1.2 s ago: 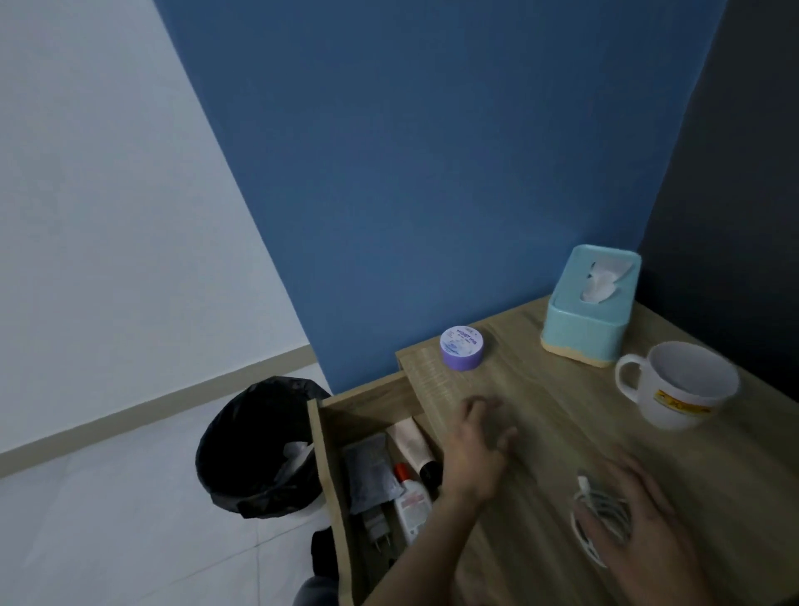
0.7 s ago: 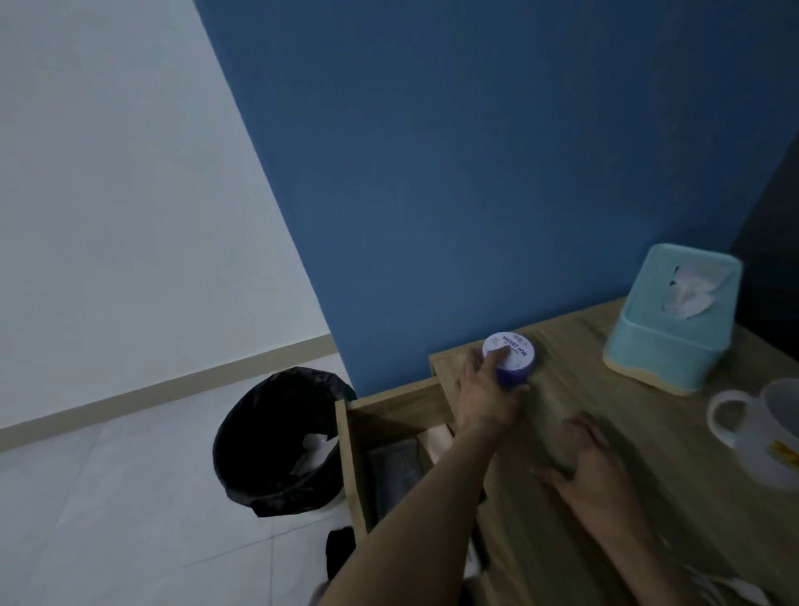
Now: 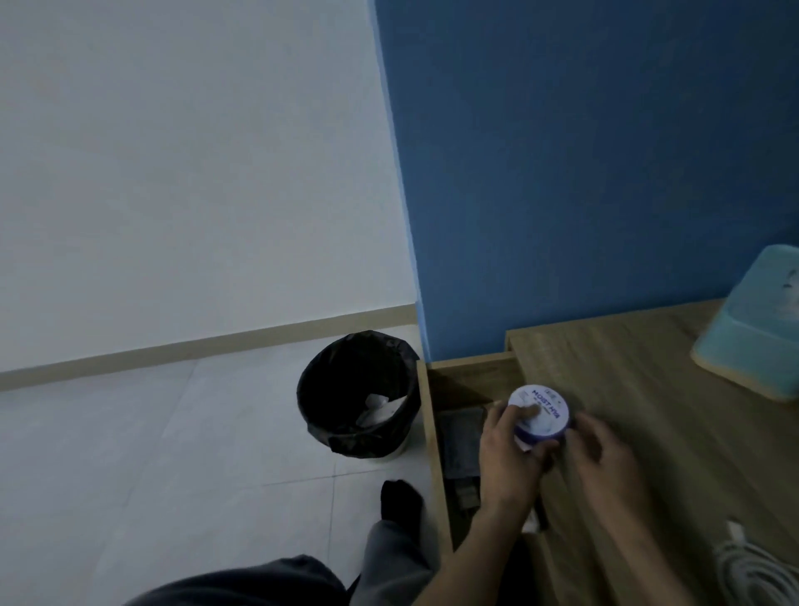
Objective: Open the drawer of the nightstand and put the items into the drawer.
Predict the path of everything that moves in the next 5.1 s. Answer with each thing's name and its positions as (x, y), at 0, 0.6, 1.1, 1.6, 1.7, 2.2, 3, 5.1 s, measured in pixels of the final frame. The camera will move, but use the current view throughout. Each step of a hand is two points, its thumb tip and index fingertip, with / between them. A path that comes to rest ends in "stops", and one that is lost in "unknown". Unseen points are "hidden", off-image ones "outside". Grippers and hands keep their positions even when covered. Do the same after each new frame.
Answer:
round purple jar with white lid: (538, 415) (484, 462) (455, 440) (456, 422) stops
coiled white cable: (755, 572) (755, 572) (755, 572) (755, 572) (755, 572) (755, 572) (677, 532) (515, 535)
wooden nightstand drawer: (477, 481) (477, 481) (488, 476) (481, 469) (484, 482) (490, 520) (489, 515) hidden
left hand: (555, 445)/(541, 411) (457, 453)/(431, 418) (450, 474)/(435, 441) (442, 467)/(431, 437) (445, 479)/(438, 448) (445, 507)/(444, 484) (446, 505)/(443, 483) unknown
right hand: (565, 433)/(569, 414) (498, 466)/(506, 463) (470, 437)/(474, 442) (471, 419)/(476, 421) (480, 430)/(490, 418) (636, 482)/(633, 455) (681, 538)/(691, 527) unknown

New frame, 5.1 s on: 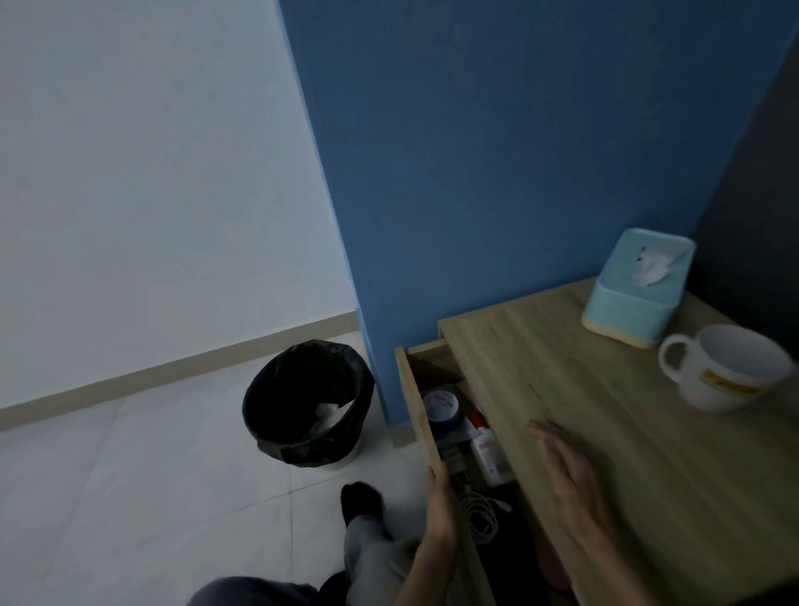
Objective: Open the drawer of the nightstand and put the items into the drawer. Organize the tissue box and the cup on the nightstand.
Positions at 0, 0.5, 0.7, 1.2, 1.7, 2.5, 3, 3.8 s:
light blue tissue box: (639, 287) (639, 287) (639, 287) (639, 287) (633, 289) (671, 277) stops
white mug with yellow label: (730, 369) (730, 369) (730, 369) (730, 369) (725, 368) (792, 355) (791, 351) (795, 335)

